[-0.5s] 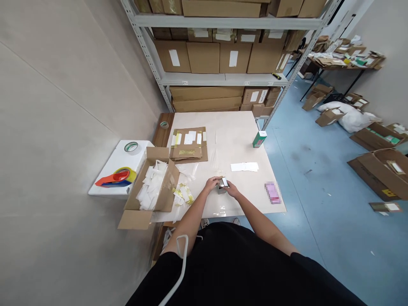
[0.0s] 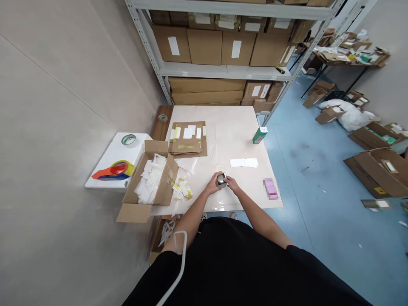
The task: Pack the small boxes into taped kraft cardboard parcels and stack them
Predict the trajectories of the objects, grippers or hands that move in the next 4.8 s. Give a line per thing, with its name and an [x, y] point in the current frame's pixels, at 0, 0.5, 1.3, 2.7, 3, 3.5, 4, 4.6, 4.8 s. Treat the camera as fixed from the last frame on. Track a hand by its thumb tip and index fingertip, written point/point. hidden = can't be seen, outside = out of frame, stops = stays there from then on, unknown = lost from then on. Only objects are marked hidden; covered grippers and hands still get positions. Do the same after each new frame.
pink tumbler: [221, 179] [221, 179] [222, 175] [225, 149] [225, 148] [221, 149] [221, 148] [220, 151] [220, 152]
left hand: [222, 188]/[222, 173] [221, 186]/[223, 174] [221, 187]/[219, 173] [224, 138]/[220, 133] [228, 141]/[215, 126] [227, 143]/[207, 126] [226, 143]/[201, 125] [223, 144]/[205, 128] [223, 144]/[205, 128]
right hand: [224, 179]/[222, 178] [227, 178]/[226, 175] [222, 175]/[224, 167] [225, 163]/[226, 144] [228, 159]/[227, 143] [221, 162]/[228, 140] [219, 161]/[232, 140] [218, 165]/[230, 143] [219, 166]/[231, 144]

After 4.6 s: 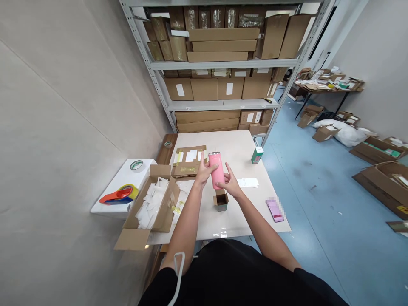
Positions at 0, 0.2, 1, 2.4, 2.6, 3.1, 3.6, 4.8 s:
pink tumbler: [217, 170] [217, 171] [218, 175] [221, 193] [222, 197] [221, 199] [221, 199] hidden
left hand: [219, 164]/[203, 151] [218, 164]/[203, 151] [218, 166]/[211, 155] [223, 196]/[222, 187] [224, 200]/[222, 193] [214, 195]/[213, 191] [216, 195]/[215, 194] [222, 203]/[223, 198]
right hand: [216, 183]/[227, 163] [216, 184]/[228, 163] [219, 186]/[228, 166] [230, 208]/[227, 198] [230, 209]/[226, 199] [229, 209]/[226, 198] [226, 208]/[224, 196] [228, 211]/[224, 200]

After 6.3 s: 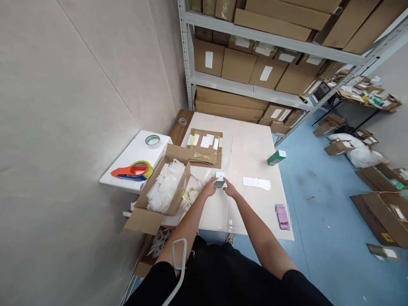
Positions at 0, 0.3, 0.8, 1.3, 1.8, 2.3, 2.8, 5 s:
orange and blue tape dispenser: [133, 172] [133, 172] [133, 172] [137, 173] [195, 172] [254, 199] [262, 211] hidden
left hand: [217, 189]/[218, 178] [212, 181]/[213, 174] [152, 183]/[154, 175] [109, 207]/[111, 198] [170, 186]/[172, 182] [223, 185]/[223, 180] [243, 187]/[241, 184] [196, 148]/[195, 146]
right hand: [223, 189]/[222, 178] [222, 185]/[221, 180] [163, 180]/[159, 177] [137, 182]/[137, 177] [193, 182]/[195, 178] [251, 205]/[251, 201] [262, 211]/[262, 207] unknown

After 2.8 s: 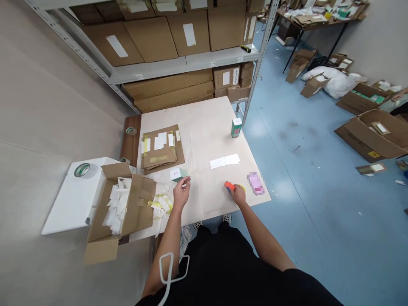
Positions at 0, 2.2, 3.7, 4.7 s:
orange and blue tape dispenser: [233, 189] hidden [216, 255] [216, 255]
kraft cardboard carton with white labels: [159, 147] [158, 145] [200, 175] [193, 180]
strip of yellowish packing tape: [159, 158] [157, 156] [203, 198] [198, 204]
left hand: [189, 182]/[190, 177] [144, 156]/[144, 155] [178, 199]/[176, 184] [171, 206]/[172, 196]

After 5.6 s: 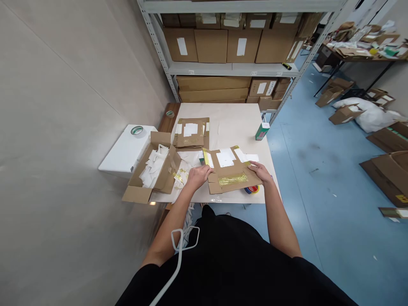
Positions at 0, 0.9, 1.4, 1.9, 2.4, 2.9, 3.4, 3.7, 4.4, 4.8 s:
kraft cardboard carton with white labels: [231, 170] [236, 171] [231, 172] [228, 173] [226, 181] [224, 183] [221, 182] [221, 179] [224, 176] [223, 173]
strip of yellowish packing tape: [233, 179] [237, 162] [230, 152] [224, 153] [222, 158] [219, 158] [222, 158] [219, 157] [214, 151] [215, 151]
left hand: [212, 170]/[209, 173] [231, 175]/[230, 180] [234, 165]/[234, 159] [227, 162]/[229, 156] [225, 162]/[224, 163] [225, 163]/[223, 169] [212, 157]/[209, 165] [221, 157]/[218, 164] [225, 155]/[222, 160] [221, 154]/[221, 162]
right hand: [247, 165]/[248, 162] [237, 172]/[237, 173] [237, 167]/[233, 163] [233, 164]/[230, 161] [233, 162]/[229, 161] [232, 162]/[228, 162] [239, 158]/[236, 160] [236, 158]/[233, 158] [229, 161]/[226, 157] [230, 161]/[227, 158]

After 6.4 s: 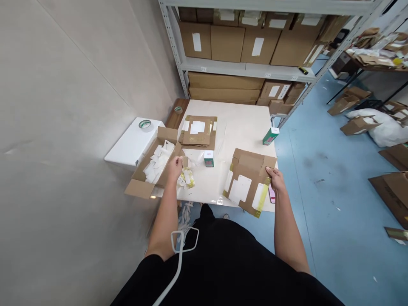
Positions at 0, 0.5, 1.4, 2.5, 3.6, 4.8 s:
kraft cardboard carton with white labels: [249, 181] [238, 180] [239, 174] [224, 178] [227, 177] [227, 180]
strip of yellowish packing tape: [183, 162] [182, 174] [185, 183] stops
left hand: [180, 158]/[181, 163] [184, 177]/[183, 175] [227, 178]/[229, 177] [213, 181]/[207, 167] [216, 184]/[216, 181] [218, 178]/[219, 172]
right hand: [267, 168]/[265, 168] [252, 167]/[251, 169] [244, 169]/[244, 168] [239, 177]/[236, 173] [234, 192]/[237, 181] [236, 182]/[241, 173]

